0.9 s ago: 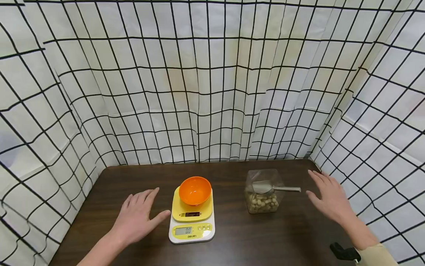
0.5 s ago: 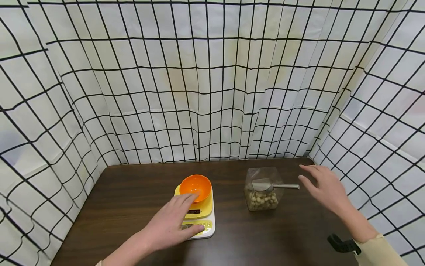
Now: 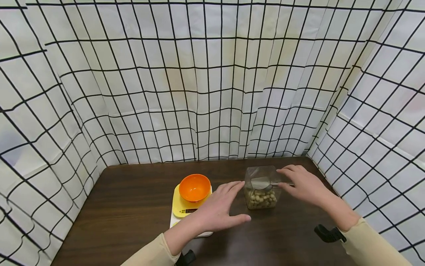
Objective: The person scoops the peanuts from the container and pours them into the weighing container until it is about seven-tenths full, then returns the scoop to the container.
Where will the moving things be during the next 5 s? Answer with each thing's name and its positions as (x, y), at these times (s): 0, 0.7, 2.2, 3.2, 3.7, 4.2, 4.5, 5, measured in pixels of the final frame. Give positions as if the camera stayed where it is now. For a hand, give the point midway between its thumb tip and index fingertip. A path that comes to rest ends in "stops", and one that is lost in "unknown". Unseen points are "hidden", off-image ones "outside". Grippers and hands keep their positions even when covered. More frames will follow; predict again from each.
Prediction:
metal scoop: (267, 183) (266, 183) (273, 172) (269, 179) (266, 181) (267, 177) (265, 176) (269, 178)
left hand: (239, 197) (243, 179) (246, 176) stops
right hand: (269, 177) (267, 182) (271, 164) (264, 173) (263, 177) (267, 173) (265, 172) (269, 174)

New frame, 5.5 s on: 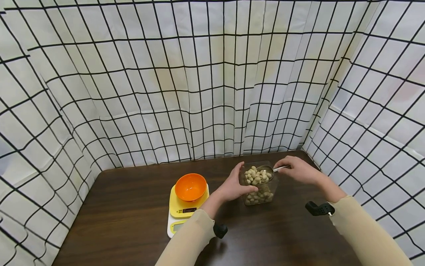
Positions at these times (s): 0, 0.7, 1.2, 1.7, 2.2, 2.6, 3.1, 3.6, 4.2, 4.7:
metal scoop: (266, 173) (269, 171) (272, 170) (272, 170) (272, 170) (273, 170) (270, 167) (257, 164) (230, 168) (216, 170)
right hand: (267, 168) (271, 166) (275, 166) (275, 167) (276, 168) (276, 168) (274, 166) (260, 164) (234, 167) (220, 168)

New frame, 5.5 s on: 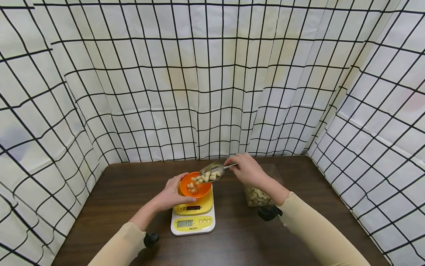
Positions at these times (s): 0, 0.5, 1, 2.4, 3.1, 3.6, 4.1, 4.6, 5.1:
metal scoop: (216, 171) (219, 170) (230, 165) (274, 167) (273, 172) (272, 173) (268, 177) stops
left hand: (184, 185) (184, 185) (184, 182) (234, 176) (244, 175) stops
right hand: (219, 167) (222, 165) (235, 161) (278, 162) (273, 165) (271, 165) (265, 170) stops

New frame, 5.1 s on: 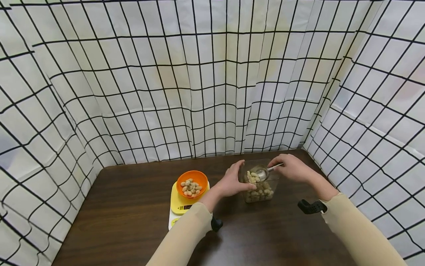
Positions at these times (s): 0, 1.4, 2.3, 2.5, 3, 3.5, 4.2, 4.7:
metal scoop: (262, 173) (267, 170) (269, 168) (269, 167) (266, 164) (256, 165) (234, 165) (220, 166)
right hand: (263, 167) (271, 167) (274, 166) (273, 165) (270, 164) (261, 164) (239, 163) (225, 164)

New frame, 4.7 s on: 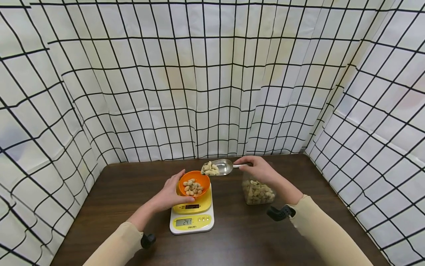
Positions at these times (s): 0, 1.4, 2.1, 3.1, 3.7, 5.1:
metal scoop: (224, 167) (219, 168) (251, 160) (270, 172) (270, 173) (267, 179)
left hand: (182, 183) (183, 184) (190, 174) (237, 176) (243, 173) (243, 173)
right hand: (229, 165) (224, 164) (257, 157) (272, 164) (268, 164) (264, 173)

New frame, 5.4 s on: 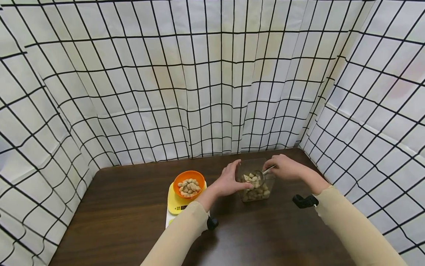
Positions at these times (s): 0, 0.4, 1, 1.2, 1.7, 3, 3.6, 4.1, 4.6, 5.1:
metal scoop: (259, 175) (261, 173) (260, 171) (262, 171) (263, 172) (273, 168) (274, 165) (269, 163) (261, 163) (246, 162)
left hand: (238, 170) (238, 170) (238, 171) (238, 171) (238, 171) (238, 171) (237, 170) (230, 166) (205, 163) (178, 169)
right hand: (257, 171) (262, 166) (261, 164) (263, 164) (263, 167) (276, 164) (276, 164) (272, 162) (264, 161) (250, 160)

